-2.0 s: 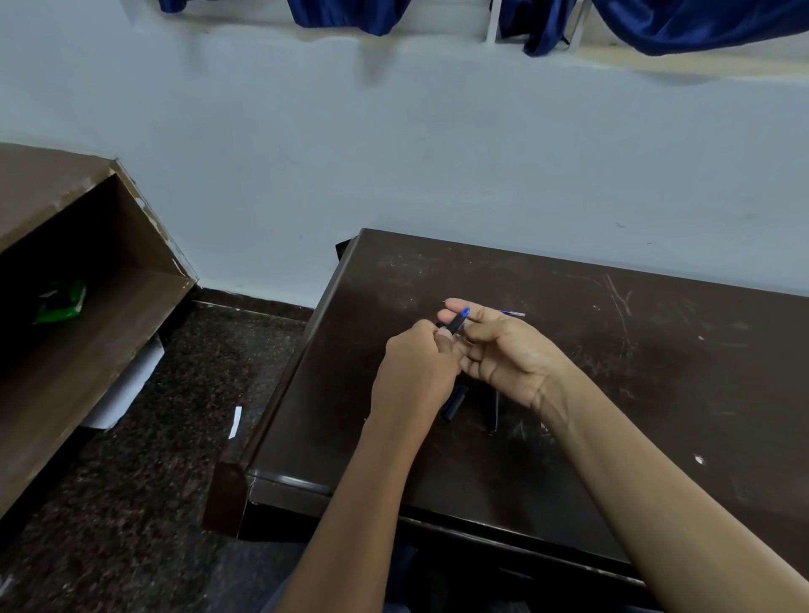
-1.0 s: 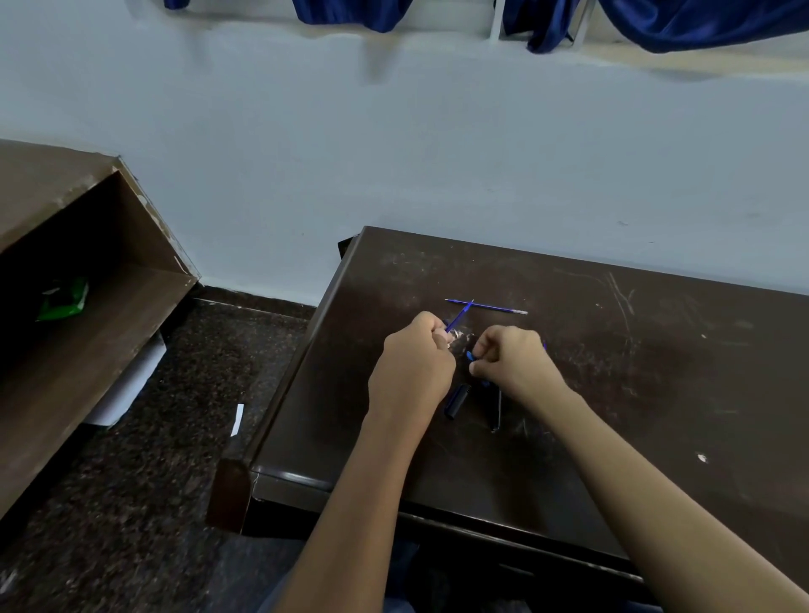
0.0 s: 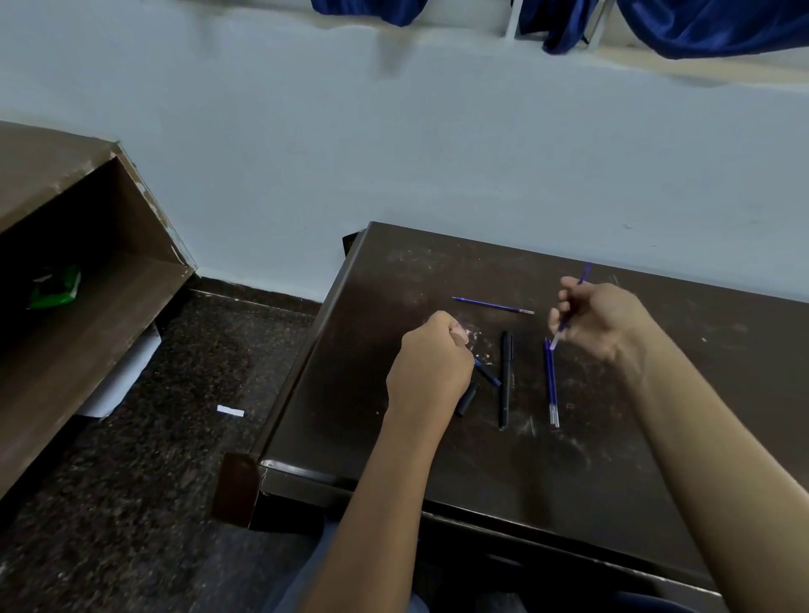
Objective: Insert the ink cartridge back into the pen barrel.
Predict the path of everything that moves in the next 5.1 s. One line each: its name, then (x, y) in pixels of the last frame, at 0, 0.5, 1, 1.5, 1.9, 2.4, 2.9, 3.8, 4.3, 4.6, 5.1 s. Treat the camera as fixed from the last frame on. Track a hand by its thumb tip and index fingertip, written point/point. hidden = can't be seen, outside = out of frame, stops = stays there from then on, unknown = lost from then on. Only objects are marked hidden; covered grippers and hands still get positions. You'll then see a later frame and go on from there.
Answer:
black pen barrel: hidden hidden hidden hidden hidden (462, 326) (458, 323) (453, 315) (452, 314) (456, 310) (477, 303)
black pen grip with blue tip: (487, 372) (487, 372) (487, 372) (487, 372) (487, 372) (487, 372) (487, 372) (487, 372) (479, 363) (487, 312) (580, 302)
blue ink cartridge: (570, 307) (486, 285) (478, 299) (479, 300) (497, 303) stops
blue ink cartridge: (554, 383) (554, 383) (554, 383) (554, 383) (554, 383) (566, 389) (564, 291) (485, 307) (479, 305) (489, 297) (542, 289)
left hand: (452, 327)/(460, 330) (455, 336)/(461, 330) (454, 335)/(464, 333) (455, 333)/(464, 332) (459, 332)/(462, 325) (455, 333)/(459, 327) (446, 326)/(454, 325) (438, 315)/(455, 323) (436, 308)/(448, 316) (435, 308)/(454, 318) (460, 301)/(473, 297)
right hand: (565, 298)/(562, 283) (502, 287)/(485, 286) (485, 299)/(482, 300) (489, 301)/(483, 298) (539, 314)/(537, 310) (538, 373)/(558, 377) (543, 273)/(539, 291) (470, 313)/(455, 317) (490, 367)/(484, 359) (487, 312)/(481, 308) (574, 297)/(577, 297)

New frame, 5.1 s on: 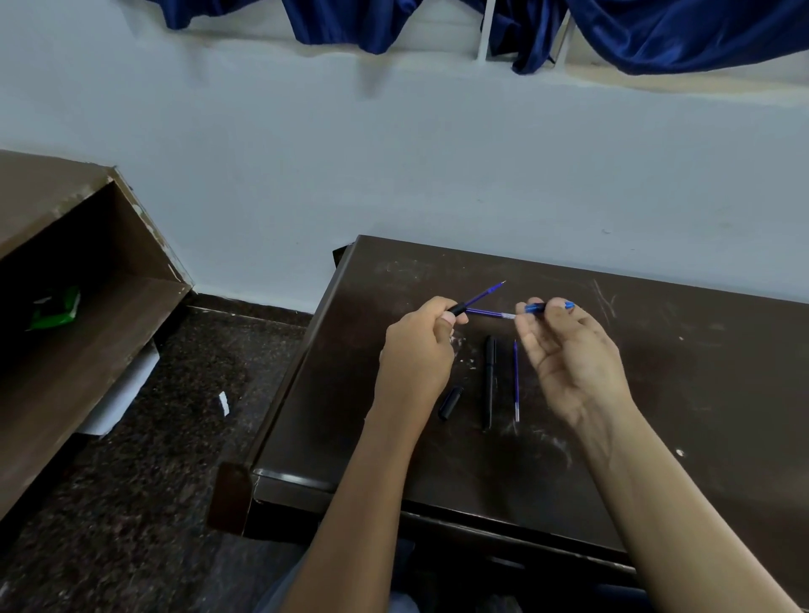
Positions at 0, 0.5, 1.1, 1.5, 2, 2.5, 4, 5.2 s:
black pen barrel: (454, 311) (463, 318) (483, 320) (490, 320) (502, 322) (492, 321) (483, 326) (482, 325)
black pen grip with blue tip: (547, 307) (543, 286) (551, 288) (551, 294) (544, 297) (520, 304) (508, 306) (504, 305)
blue ink cartridge: (479, 297) (496, 305) (528, 307) (540, 310) (546, 312) hidden hidden hidden
left hand: (437, 309)/(451, 305) (450, 316)/(465, 314) (473, 316)/(482, 319) (478, 314)/(481, 325) (487, 315)/(489, 337) (480, 313)/(477, 323) (478, 316)/(476, 338) (477, 317)/(476, 338)
right hand: (544, 303)/(546, 302) (542, 278)/(540, 276) (547, 284)/(544, 279) (549, 290)/(543, 283) (543, 292)/(535, 286) (521, 297)/(514, 291) (505, 299)/(496, 302) (502, 300)/(495, 303)

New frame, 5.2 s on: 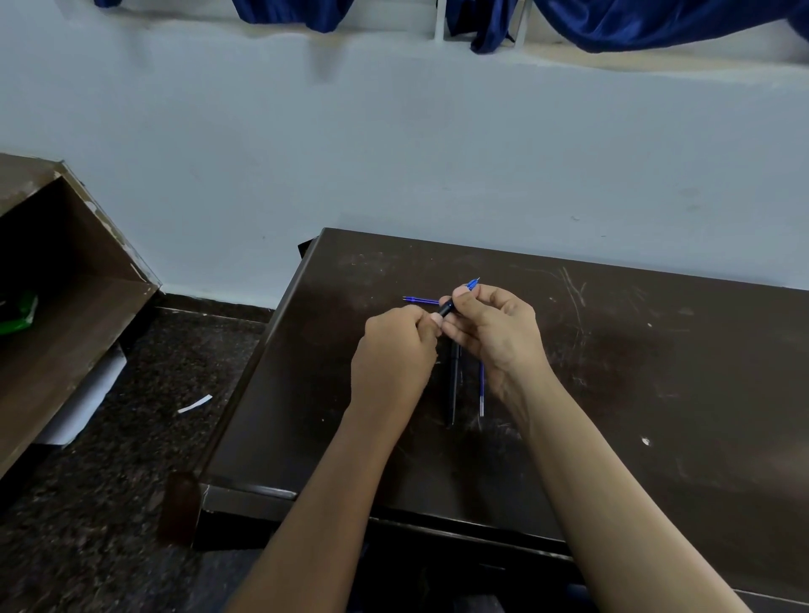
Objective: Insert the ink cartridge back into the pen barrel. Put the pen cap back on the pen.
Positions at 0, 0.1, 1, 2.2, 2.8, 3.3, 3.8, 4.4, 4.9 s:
black pen barrel: (437, 317) (437, 317) (418, 313) (396, 318) (398, 335) (436, 357) (460, 369) (465, 377) (463, 379)
black pen grip with blue tip: (459, 296) (460, 296) (447, 288) (438, 307) hidden hidden hidden hidden hidden
black pen cap: (417, 395) (417, 395) (417, 395) (481, 295) (441, 322) (454, 326) (442, 331) (454, 341) (453, 341)
left hand: (430, 309)/(432, 331) (431, 309)/(430, 322) (415, 314)/(429, 327) (398, 328)/(408, 316) (406, 330)/(420, 334) (422, 341)/(420, 335) (435, 347)/(424, 355) (438, 347)/(431, 350) (433, 347)/(431, 348)
right hand: (457, 290)/(452, 293) (457, 290)/(452, 292) (445, 302)/(441, 295) (504, 301)/(483, 286) (465, 319)/(444, 315) (486, 317)/(479, 291) (463, 383)/(460, 370) (452, 379)/(453, 366) (456, 380)/(453, 367)

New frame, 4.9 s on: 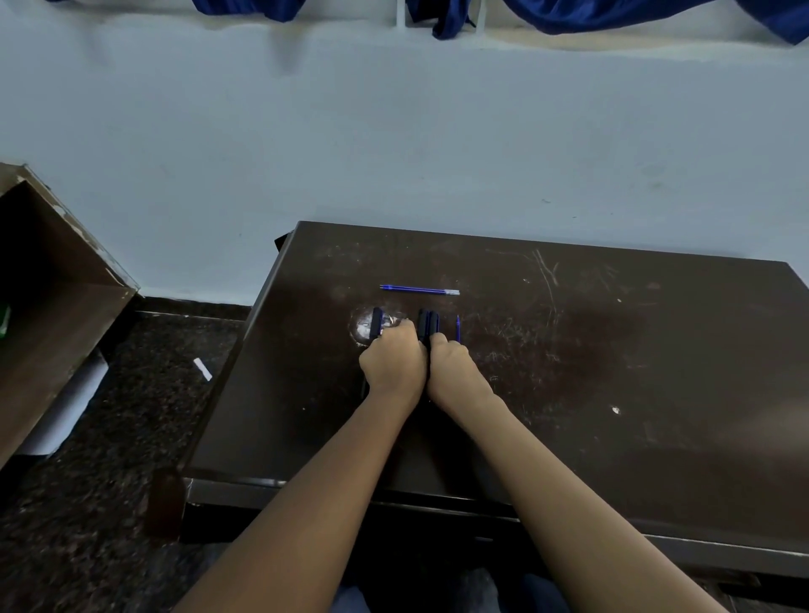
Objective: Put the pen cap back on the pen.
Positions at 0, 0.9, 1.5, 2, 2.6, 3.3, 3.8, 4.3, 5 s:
black pen barrel: (365, 383) (408, 325) (408, 323) (401, 326) (368, 311) (394, 315) (403, 306) stops
black pen grip with blue tip: hidden hidden hidden hidden (370, 295) (399, 298) (407, 286) stops
black pen cap: (375, 324) (433, 319) (428, 312) (414, 322) (394, 378) (400, 385) stops
left hand: (409, 332)/(407, 334) (396, 337)/(387, 325) (403, 318)/(403, 329) (399, 323)/(393, 344) (365, 306)/(368, 326) (388, 315)/(386, 325) (390, 296)/(403, 329) (385, 300)/(401, 316) (387, 303)/(401, 316)
right hand: (432, 362)/(430, 350) (417, 309)/(431, 316) (406, 299)/(407, 326) (423, 313)/(413, 317) (390, 378)/(393, 368) (387, 294)/(387, 316) (406, 289)/(387, 279) (396, 283)/(392, 292) (393, 288)/(393, 295)

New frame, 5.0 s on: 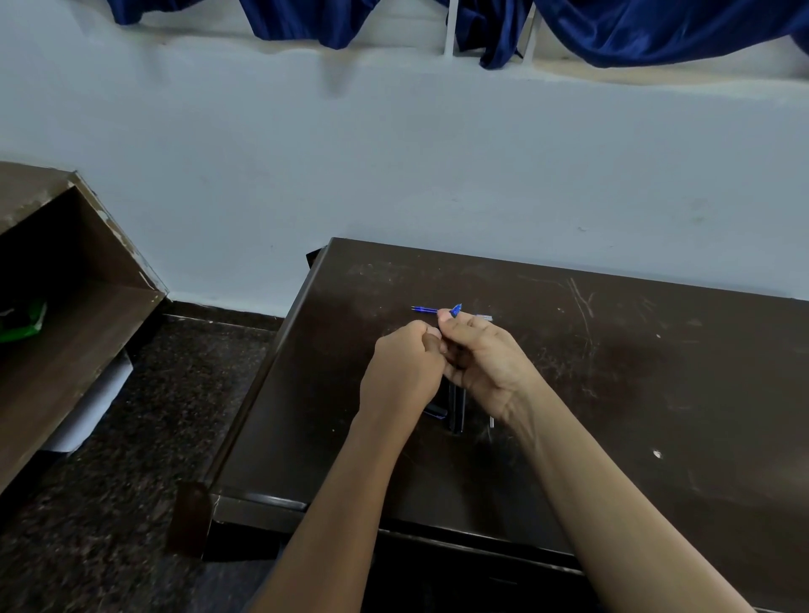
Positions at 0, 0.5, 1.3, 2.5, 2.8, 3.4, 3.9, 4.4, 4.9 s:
black pen barrel: (439, 334) (433, 334) (408, 335) (412, 341) hidden hidden hidden hidden hidden
black pen grip with blue tip: (450, 316) (443, 319) (476, 314) (414, 399) stops
blue ink cartridge: hidden hidden (398, 327) (382, 330) (386, 298) (426, 296) (418, 305) (418, 307) (428, 308)
left hand: (428, 330)/(441, 344) (429, 327)/(440, 342) (400, 330)/(413, 332) (407, 341)/(415, 343) (403, 344)/(414, 341) (404, 343)/(409, 334) (399, 340)/(401, 331) (397, 340)/(400, 332) (399, 338)/(395, 330)
right hand: (435, 315)/(436, 323) (441, 327)/(432, 307) (477, 315)/(471, 294) (432, 316)/(429, 314) (433, 297)/(430, 287) (461, 299)/(450, 300) (445, 304)/(444, 306) (445, 310)/(443, 305) (447, 297)/(445, 293)

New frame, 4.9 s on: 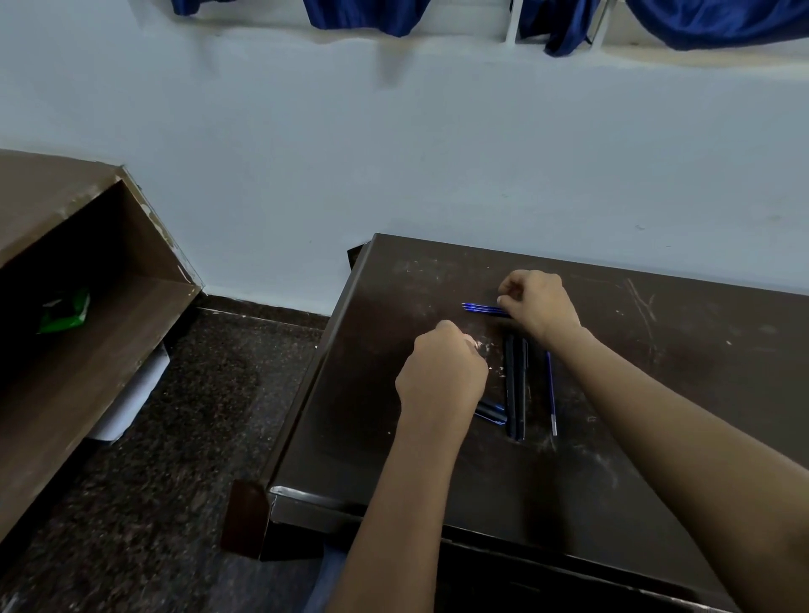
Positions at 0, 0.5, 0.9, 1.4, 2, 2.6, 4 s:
black pen grip with blue tip: (493, 406) (493, 406) (493, 406) (493, 406) (483, 401) (493, 345) (508, 293)
blue ink cartridge: (551, 391) (565, 396) (571, 298) (572, 292) (513, 309) (520, 308) hidden
left hand: (470, 340)/(461, 332) (466, 348)/(465, 329) (466, 338)/(486, 336) (468, 327)/(477, 325) (460, 319)/(477, 323) (460, 319)/(468, 317) (463, 322)/(473, 325)
right hand: (503, 298)/(501, 293) (552, 383)/(562, 380) (556, 284)/(551, 294) (548, 284)/(539, 279) (487, 401)/(484, 381) (496, 354)/(495, 350) (501, 292)/(495, 290)

